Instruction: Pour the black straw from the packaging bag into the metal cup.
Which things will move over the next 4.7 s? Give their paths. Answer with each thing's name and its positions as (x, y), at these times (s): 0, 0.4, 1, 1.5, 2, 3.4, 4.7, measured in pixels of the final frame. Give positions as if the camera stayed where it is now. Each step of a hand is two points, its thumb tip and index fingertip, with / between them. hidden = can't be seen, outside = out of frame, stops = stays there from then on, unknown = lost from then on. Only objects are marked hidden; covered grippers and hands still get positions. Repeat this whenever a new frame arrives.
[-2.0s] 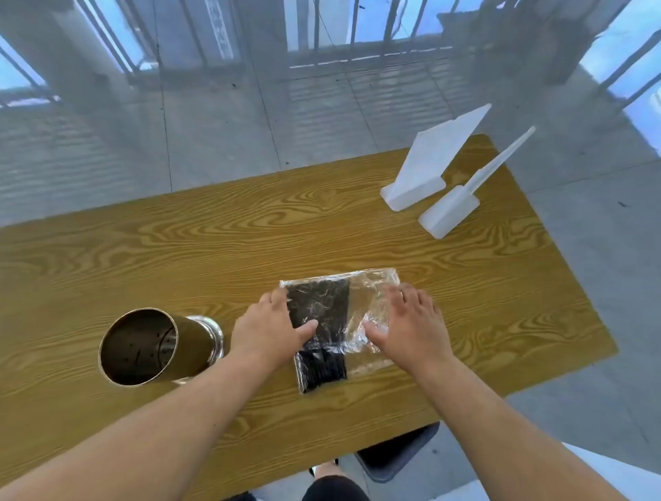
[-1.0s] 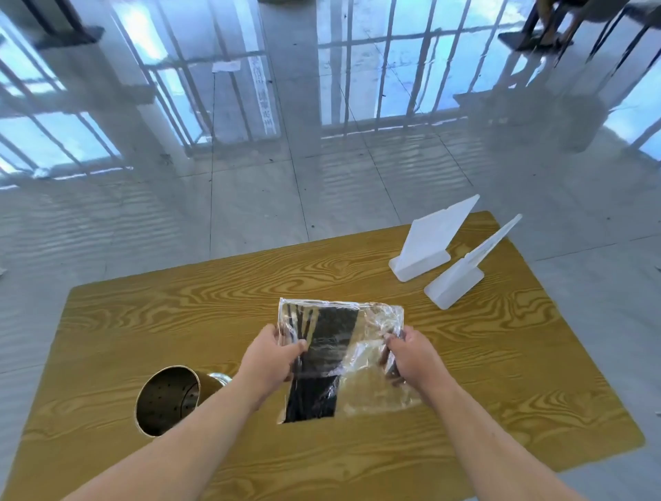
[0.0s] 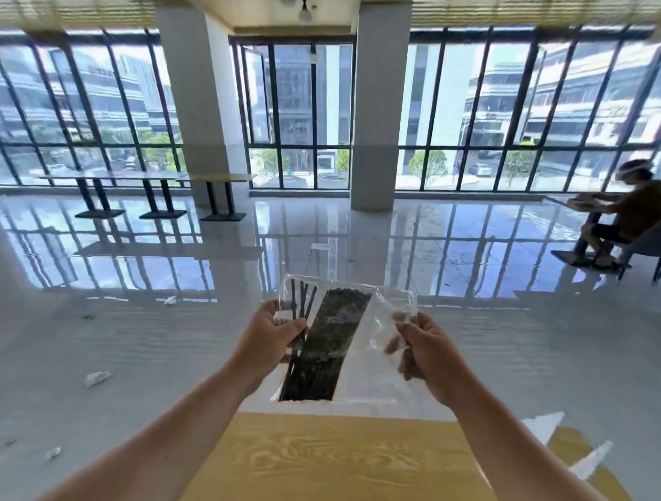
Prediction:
clear plastic packaging bag: (346, 342) (322, 283) (316, 274) (299, 296) (286, 338) (308, 346) (303, 363)
bunch of black straws: (323, 344) (290, 285) (285, 277) (274, 306) (298, 373) (341, 393) (299, 414)
left hand: (302, 322)/(295, 312) (264, 249)/(259, 233) (276, 278)/(261, 225) (242, 241)/(237, 256) (200, 253)/(204, 265) (200, 295)/(233, 308) (225, 280)/(223, 289)
right hand: (398, 325)/(390, 318) (381, 260)/(373, 262) (376, 248)/(365, 244) (357, 271)/(355, 286) (356, 304)/(361, 312) (341, 290)/(351, 302) (396, 334)/(388, 332)

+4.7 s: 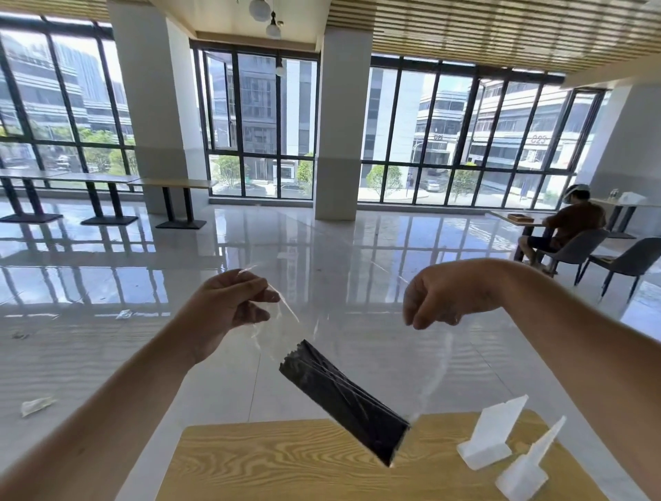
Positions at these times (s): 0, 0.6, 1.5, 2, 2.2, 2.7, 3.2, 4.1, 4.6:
clear plastic packaging bag: (343, 356) (340, 299) (357, 372) (396, 460) (403, 477) (387, 476) (366, 461) (341, 460) (321, 456)
bunch of black straws: (344, 402) (365, 333) (396, 415) outside outside outside outside outside outside
left hand: (264, 282)/(267, 290) (270, 293)/(269, 299) (284, 376)/(286, 380) (328, 465)/(326, 466) (332, 489)/(329, 489) (307, 496)/(309, 499) (290, 495)/(292, 498) outside outside
right hand: (420, 327)/(413, 325) (413, 247)/(403, 255) (430, 307)/(428, 314) (466, 391)/(463, 401) (469, 410)/(466, 421) (435, 408)/(434, 418) (403, 401)/(402, 408) (354, 396)/(357, 401) (321, 393)/(325, 397)

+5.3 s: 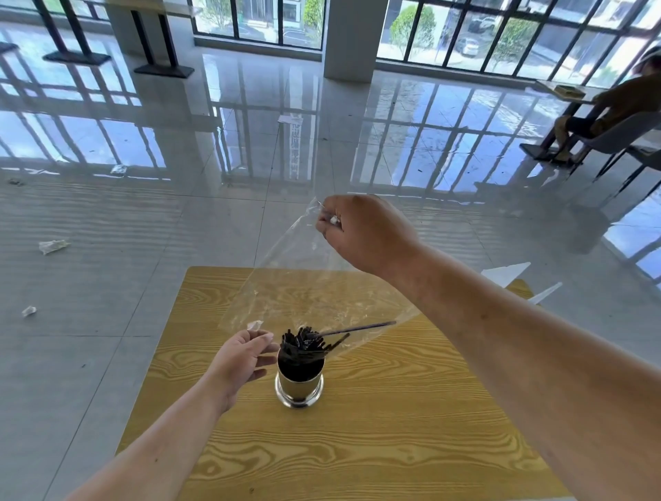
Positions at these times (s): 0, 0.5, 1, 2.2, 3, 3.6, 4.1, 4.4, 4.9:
clear plastic packaging bag: (318, 287) (326, 283) (351, 284) (375, 295) (379, 298) (384, 289) (384, 290) (387, 288) (421, 282)
left hand: (269, 335)/(270, 339) (269, 349)/(275, 336) (272, 362)/(287, 348) (280, 336)/(292, 328) (326, 340)/(333, 324) (303, 339)/(304, 335) (306, 344)/(307, 341) (306, 347)/(310, 329) (302, 328)/(320, 317)
right hand: (319, 218)/(321, 221) (332, 212)/(334, 216) (362, 212)/(368, 219) (393, 223)/(396, 233) (387, 229)/(390, 237) (395, 213)/(399, 224) (395, 214)/(399, 224) (402, 208)/(406, 218) (447, 189)/(450, 199)

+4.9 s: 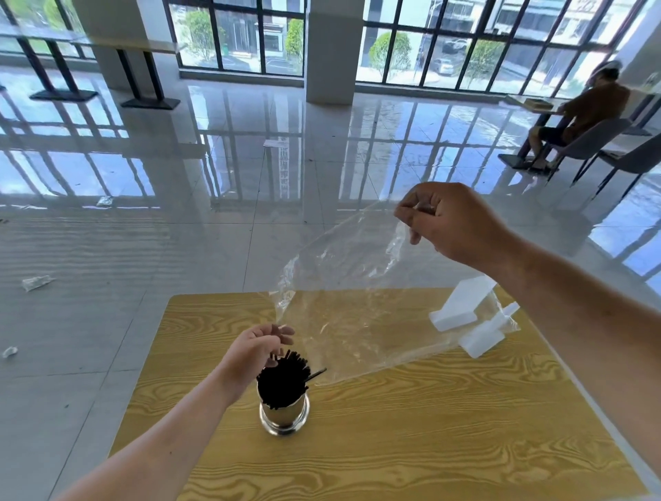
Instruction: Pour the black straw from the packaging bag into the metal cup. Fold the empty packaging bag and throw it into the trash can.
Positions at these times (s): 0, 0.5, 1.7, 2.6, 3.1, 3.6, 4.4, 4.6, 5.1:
clear plastic packaging bag: (387, 300) (435, 307) (390, 375) (393, 392) (392, 395) (389, 397) (392, 421) (396, 432) (401, 410)
left hand: (276, 353)/(294, 340) (324, 342)/(331, 329) (403, 413)/(384, 372) (386, 450)/(366, 405) (375, 447)/(358, 399) (355, 431)/(324, 402) (357, 410)/(353, 432) (355, 418)/(358, 433) (343, 411)/(358, 404)
right hand: (399, 210)/(402, 220) (501, 231)/(497, 238) (442, 395)/(437, 395) (423, 447)/(431, 447) (416, 459)/(416, 420) (425, 433)/(442, 407) (436, 429)/(428, 423) (438, 427)/(435, 436) (454, 422)/(449, 411)

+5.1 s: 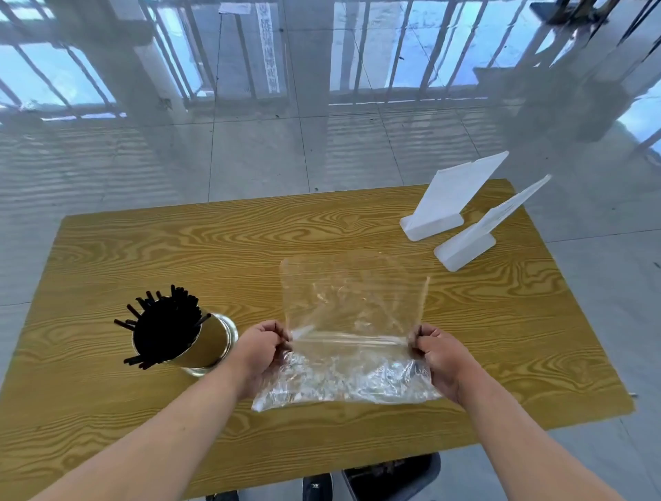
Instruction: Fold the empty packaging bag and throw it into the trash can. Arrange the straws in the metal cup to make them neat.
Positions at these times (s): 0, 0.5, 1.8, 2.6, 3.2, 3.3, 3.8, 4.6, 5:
clear plastic packaging bag: (351, 339) (353, 359) (352, 337) stops
bunch of black straws: (164, 327) (164, 327) (164, 327) (160, 326) (157, 326) (168, 323) (166, 323) (149, 323) (152, 320)
left hand: (275, 347)/(289, 341) (304, 337)/(302, 325) (278, 316)/(291, 287) (122, 388)/(132, 274) (138, 378)/(150, 271) (156, 358)/(156, 272) (156, 319)/(155, 322) (147, 315)/(140, 320) (159, 307)/(161, 279)
right hand: (414, 351)/(405, 343) (404, 327)/(395, 318) (281, 352)/(286, 298) (120, 377)/(205, 280) (112, 368)/(193, 277) (127, 364)/(207, 282) (176, 314)/(180, 318) (151, 302)/(160, 304) (164, 305)/(170, 282)

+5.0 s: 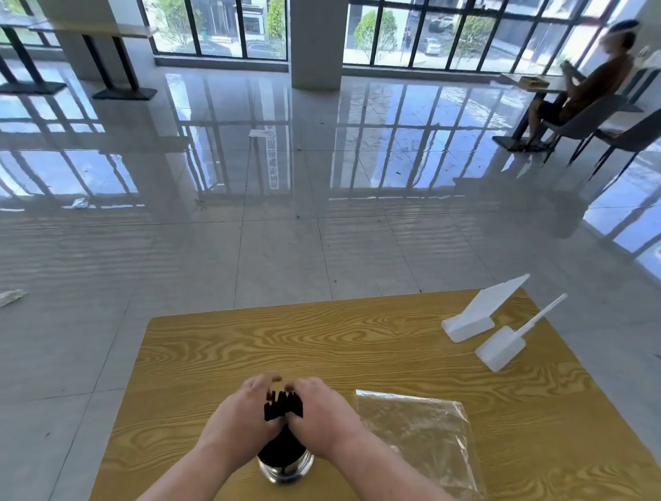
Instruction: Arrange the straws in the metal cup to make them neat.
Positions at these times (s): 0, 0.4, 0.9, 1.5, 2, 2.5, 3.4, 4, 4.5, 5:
bunch of black straws: (282, 425) (281, 429) (274, 430) (277, 432) (277, 432) (277, 432) (280, 432) (281, 432) (277, 433) (276, 436)
left hand: (283, 412)/(282, 385) (275, 416)/(275, 414) (280, 375)/(274, 378) (288, 338)/(288, 336) (263, 331)/(267, 344) (271, 365)/(285, 371) (271, 419)/(270, 409) (277, 400)/(269, 403) (283, 372)/(271, 375) (268, 333)/(262, 339)
right hand: (290, 410)/(287, 388) (294, 408)/(290, 409) (278, 415)/(280, 384) (277, 350)/(269, 363) (274, 380)/(257, 346) (260, 376)/(261, 382) (291, 407)/(298, 413) (289, 396)/(292, 388) (264, 418)/(274, 384) (268, 381)/(280, 402)

